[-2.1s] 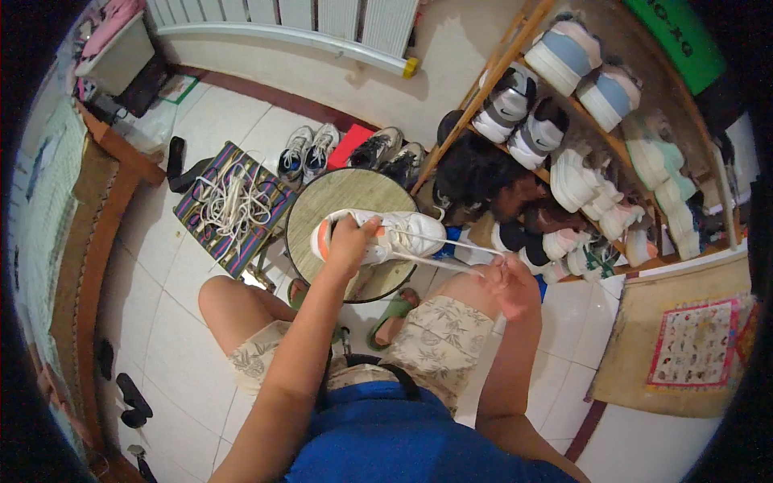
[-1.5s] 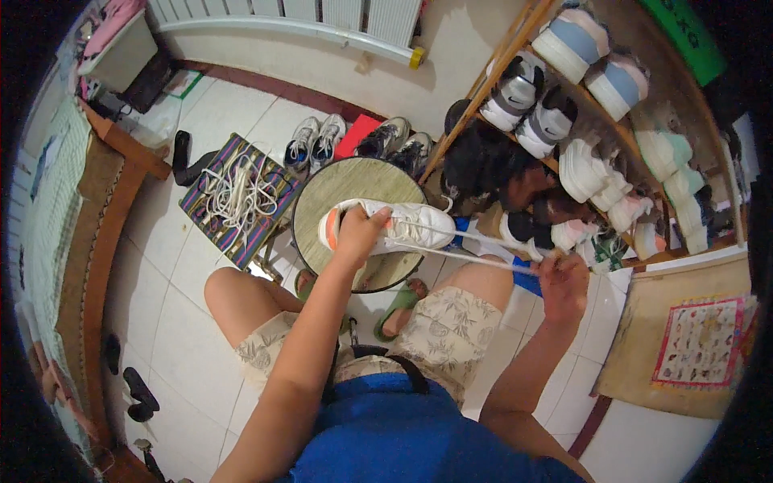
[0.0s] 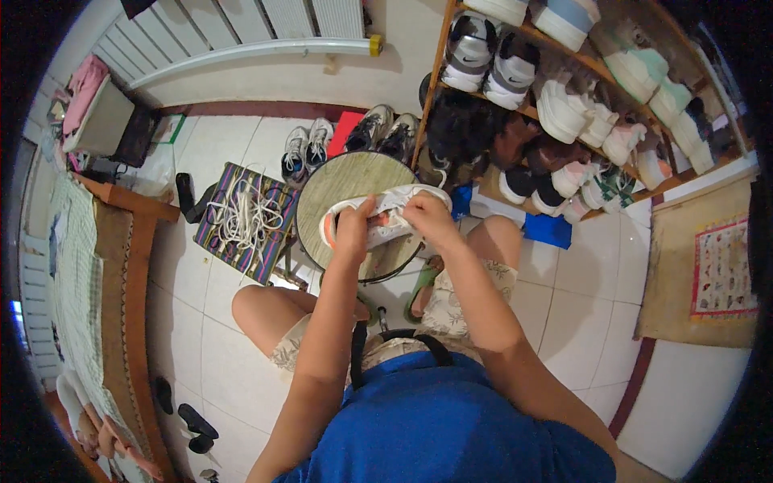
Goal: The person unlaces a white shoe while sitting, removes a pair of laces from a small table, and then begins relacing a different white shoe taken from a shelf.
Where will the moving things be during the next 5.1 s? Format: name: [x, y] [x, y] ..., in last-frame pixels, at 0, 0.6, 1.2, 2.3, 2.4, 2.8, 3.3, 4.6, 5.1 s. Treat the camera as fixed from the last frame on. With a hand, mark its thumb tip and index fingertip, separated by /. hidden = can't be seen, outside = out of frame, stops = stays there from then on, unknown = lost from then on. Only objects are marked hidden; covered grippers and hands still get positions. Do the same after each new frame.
white shoelace: [405, 208] [402, 203] [402, 201] [415, 207] [414, 203] [401, 210] [401, 212] [415, 199] [428, 179]
right hand: [403, 212]/[404, 217] [394, 200]/[406, 205] [401, 197]/[409, 189] [448, 166]/[455, 164] [426, 184]/[432, 178] [398, 207]/[405, 197] [397, 205]/[405, 202] [421, 204]/[422, 194] [433, 175]/[441, 169]

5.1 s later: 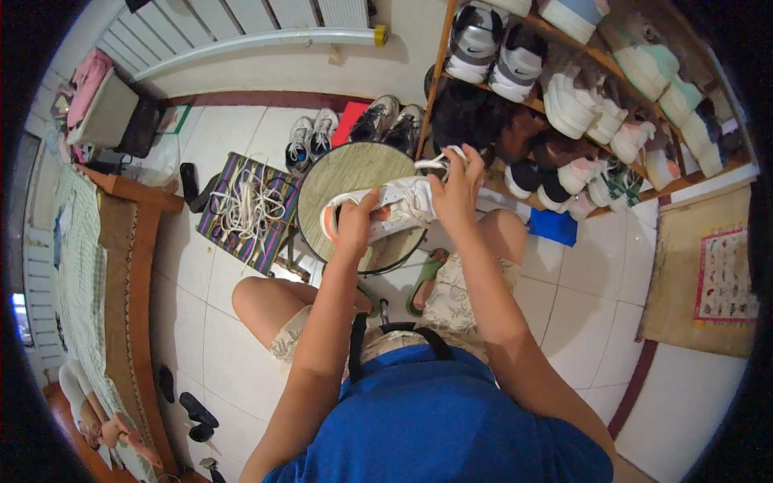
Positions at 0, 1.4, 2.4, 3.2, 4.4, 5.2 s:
white shoelace: [431, 170] [420, 137] [401, 192] [405, 203] [422, 211] [450, 239]
right hand: [436, 167]/[445, 161] [511, 151]/[511, 129] [402, 211]/[411, 204] [402, 217]/[402, 217] [452, 216]/[456, 245] [470, 277]/[468, 293]

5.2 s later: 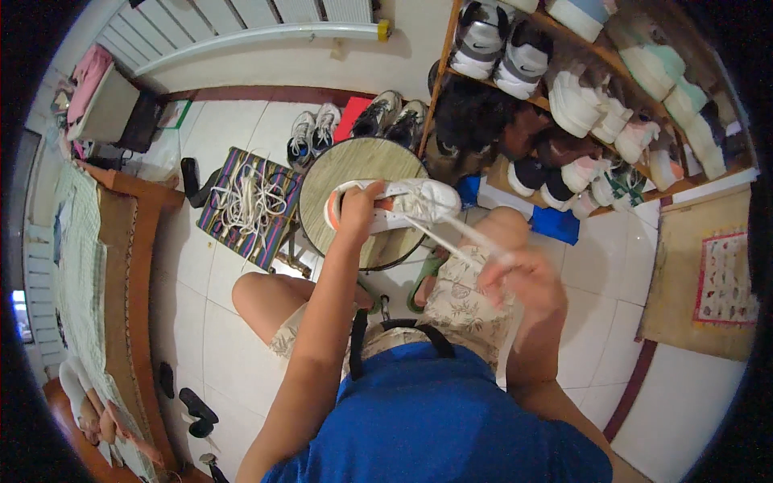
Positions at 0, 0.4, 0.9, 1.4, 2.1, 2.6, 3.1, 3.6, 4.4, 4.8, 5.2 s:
white shoelace: [457, 235] [449, 229] [421, 233] [416, 222] [423, 213] [414, 216] [425, 196] [454, 183] [462, 182] [467, 183] [465, 202]
right hand: [476, 274]/[473, 290] [487, 255]/[481, 257] [453, 292]/[450, 292] [413, 198]/[418, 198] [431, 195]/[425, 194] [410, 187]/[421, 185] [453, 169]/[460, 165] [499, 156]/[494, 157] [511, 159]/[509, 160] [526, 168]/[515, 170] [486, 178]/[491, 178]

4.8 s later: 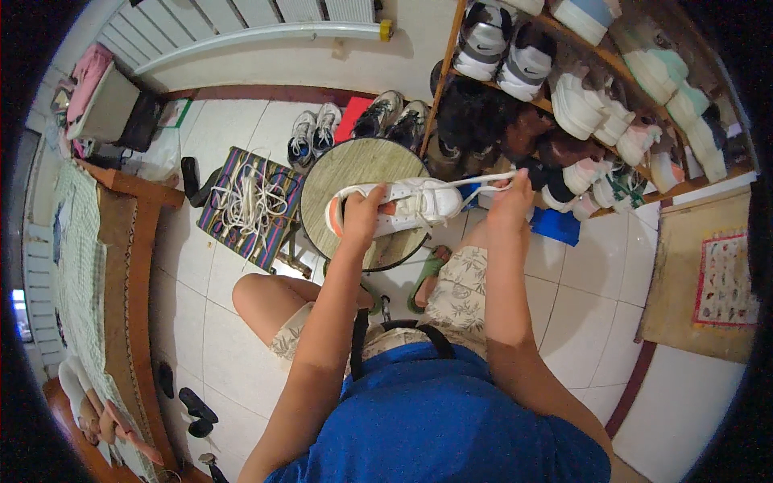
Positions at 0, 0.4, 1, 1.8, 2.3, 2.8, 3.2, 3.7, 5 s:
white shoelace: [467, 185] [465, 203] [416, 208] [419, 208] [423, 228] [416, 209] [422, 224] [415, 205] [417, 210]
right hand: [527, 169]/[516, 172] [486, 180]/[491, 180] [419, 215]/[424, 212] [419, 211]/[425, 209] [410, 276]/[412, 274] [416, 215]/[423, 209] [400, 288]/[404, 285] [419, 211]/[423, 208] [425, 232]/[419, 227]

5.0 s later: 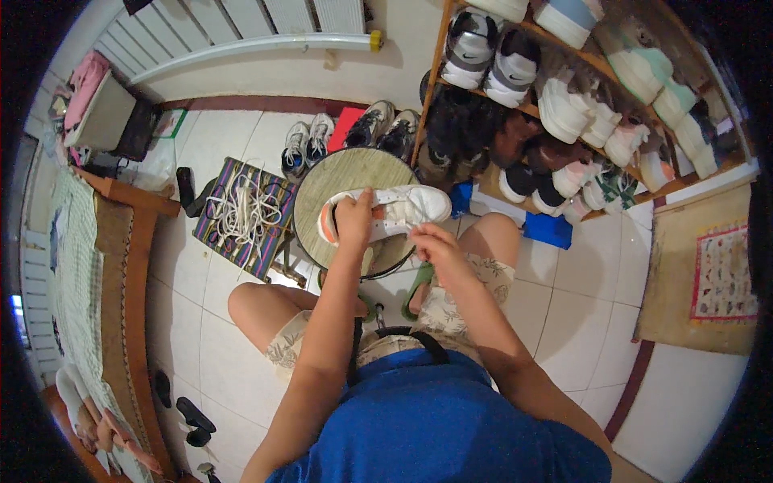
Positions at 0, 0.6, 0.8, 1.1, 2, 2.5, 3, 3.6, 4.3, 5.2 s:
white shoelace: [412, 217] [468, 217] [452, 214] [412, 204] [426, 205] [410, 208] [406, 207] [414, 211] [417, 205] [408, 203]
right hand: [420, 239]/[414, 234] [579, 219]/[560, 192] [502, 216]/[507, 201] [426, 225]/[436, 212] [465, 205]/[471, 195] [408, 217]/[416, 204] [406, 211]/[408, 200] [418, 217]/[415, 208] [418, 206]/[423, 210] [406, 206]/[416, 207]

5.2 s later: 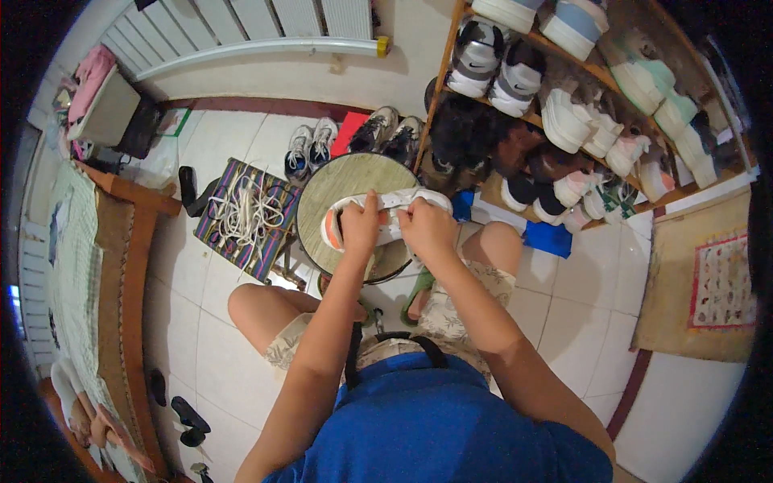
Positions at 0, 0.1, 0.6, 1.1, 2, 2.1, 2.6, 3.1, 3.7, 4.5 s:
white shoelace: [406, 209] [409, 210] [404, 232] [401, 230] [401, 226] [404, 228] [410, 242] [417, 236] [478, 232] [414, 219]
right hand: [404, 212]/[414, 213] [404, 212]/[414, 213] [390, 262]/[395, 261] [386, 241]/[389, 240] [404, 215]/[413, 218] [401, 225]/[405, 229] [368, 296]/[373, 295] [422, 239]/[429, 240] [531, 242]/[536, 248] [420, 227]/[428, 227]

